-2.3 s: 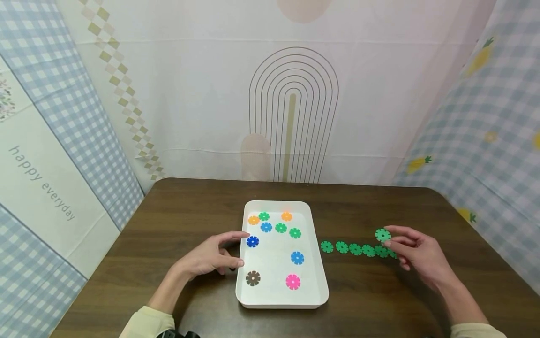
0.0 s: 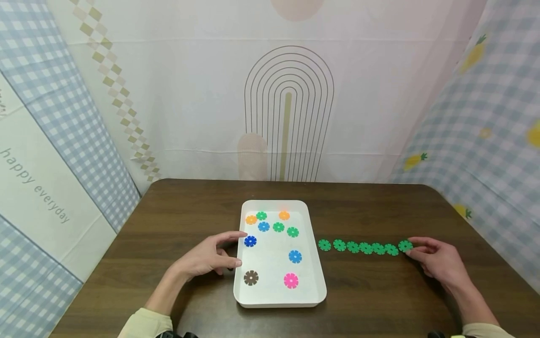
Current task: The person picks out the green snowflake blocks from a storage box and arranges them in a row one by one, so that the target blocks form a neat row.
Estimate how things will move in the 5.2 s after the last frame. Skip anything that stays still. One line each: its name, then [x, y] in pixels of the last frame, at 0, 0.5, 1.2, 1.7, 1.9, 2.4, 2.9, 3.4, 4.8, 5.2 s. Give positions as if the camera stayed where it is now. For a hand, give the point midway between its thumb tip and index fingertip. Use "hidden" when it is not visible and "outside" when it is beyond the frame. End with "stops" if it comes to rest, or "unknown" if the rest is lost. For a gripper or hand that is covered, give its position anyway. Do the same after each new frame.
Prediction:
right hand: [407, 245] [409, 248] [410, 249] [410, 237] [399, 224] [350, 210] [311, 220] [299, 224] [294, 230] [294, 231]

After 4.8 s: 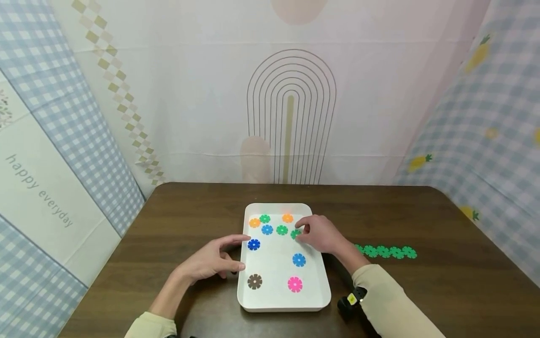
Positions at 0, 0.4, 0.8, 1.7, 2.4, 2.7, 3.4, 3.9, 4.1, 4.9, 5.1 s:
green snowflake block: [296, 234] [296, 234] [297, 234] [297, 234] [296, 235] [296, 235] [296, 232] [298, 230] [300, 230] [329, 225] [340, 227]
right hand: [298, 233] [298, 234] [298, 235] [297, 235] [297, 235] [297, 235] [299, 231] [301, 229] [303, 228] [332, 224] [344, 227]

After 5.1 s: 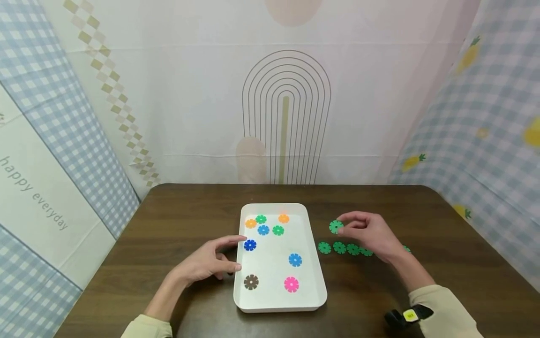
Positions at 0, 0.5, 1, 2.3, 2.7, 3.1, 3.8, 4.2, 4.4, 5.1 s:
green snowflake block: [336, 226] [383, 230] [421, 243] [416, 250] stops
right hand: [339, 226] [385, 229] [420, 242] [425, 246] [423, 237] [400, 221] [328, 207] [292, 214] [285, 214] [279, 215]

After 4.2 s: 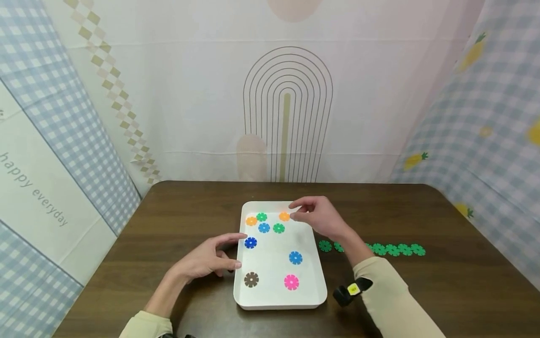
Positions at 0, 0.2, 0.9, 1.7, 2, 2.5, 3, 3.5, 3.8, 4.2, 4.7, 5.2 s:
green snowflake block: [278, 228] [278, 228] [278, 228] [278, 228] [278, 228] [278, 228] [279, 228] [278, 227] [276, 228] [274, 230] [272, 222] [281, 217]
right hand: [293, 212] [286, 212] [279, 213] [280, 216] [279, 223] [281, 227] [281, 229] [280, 228] [278, 229] [276, 229] [275, 221] [284, 217]

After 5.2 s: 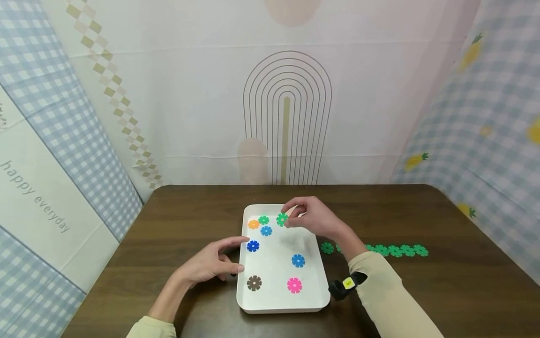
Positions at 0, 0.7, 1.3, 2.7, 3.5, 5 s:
green snowflake block: [283, 220] [340, 231] [398, 234] [439, 247] [439, 250] [435, 250]
right hand: [286, 220] [343, 230] [400, 232] [442, 246] [446, 250] [335, 195]

